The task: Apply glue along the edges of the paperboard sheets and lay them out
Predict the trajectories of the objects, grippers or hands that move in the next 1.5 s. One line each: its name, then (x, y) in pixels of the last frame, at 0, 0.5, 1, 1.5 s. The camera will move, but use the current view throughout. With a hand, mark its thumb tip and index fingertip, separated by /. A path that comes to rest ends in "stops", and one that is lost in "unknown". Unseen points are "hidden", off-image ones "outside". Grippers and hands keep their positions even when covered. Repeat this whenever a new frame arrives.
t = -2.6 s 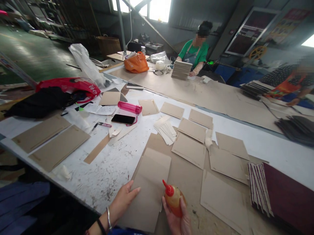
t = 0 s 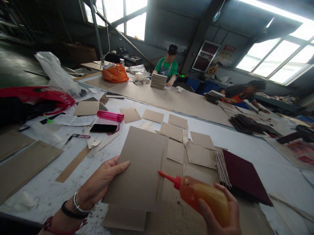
glue squeeze bottle with red nozzle: (202, 197) (193, 173) (184, 172) (181, 175)
gray paperboard sheet: (138, 168) (152, 170) (155, 169) (151, 170)
left hand: (132, 162)/(136, 156) (146, 175)/(145, 163) (152, 178)/(153, 169) (150, 176)/(149, 169)
right hand: (204, 191)/(217, 182) (199, 170)/(206, 165) (186, 167)/(199, 163) (184, 172)/(192, 166)

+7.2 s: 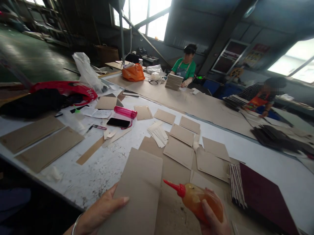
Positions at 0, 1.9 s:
glue squeeze bottle with red nozzle: (200, 202) (220, 200)
gray paperboard sheet: (136, 196) (150, 171)
left hand: (129, 196)/(132, 181) (143, 175)/(145, 161)
right hand: (206, 197)/(210, 188) (224, 199)/(238, 192)

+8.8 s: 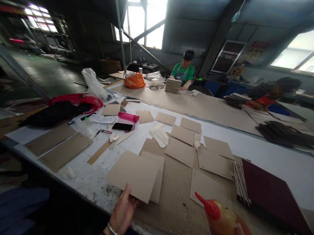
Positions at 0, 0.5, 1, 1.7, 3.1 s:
glue squeeze bottle with red nozzle: hidden hidden (205, 200) (206, 179) (214, 197)
gray paperboard sheet: (133, 175) (131, 189) (125, 194) (141, 178) (141, 170)
left hand: (133, 184)/(138, 185) (129, 182)/(126, 173) (125, 172)/(131, 166) (134, 175)/(138, 167) (138, 168)/(141, 156)

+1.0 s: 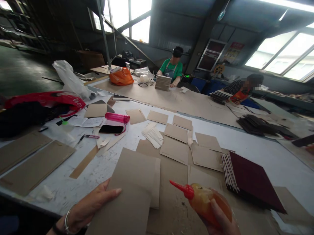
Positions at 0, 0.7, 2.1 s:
glue squeeze bottle with red nozzle: (209, 203) (211, 184) (222, 203)
gray paperboard sheet: (123, 212) (141, 191) (141, 184)
left hand: (121, 187)/(126, 176) (133, 191)/(135, 177) (138, 185)/(139, 166)
right hand: (210, 195)/(212, 187) (212, 181)/(222, 171) (224, 199)/(229, 182)

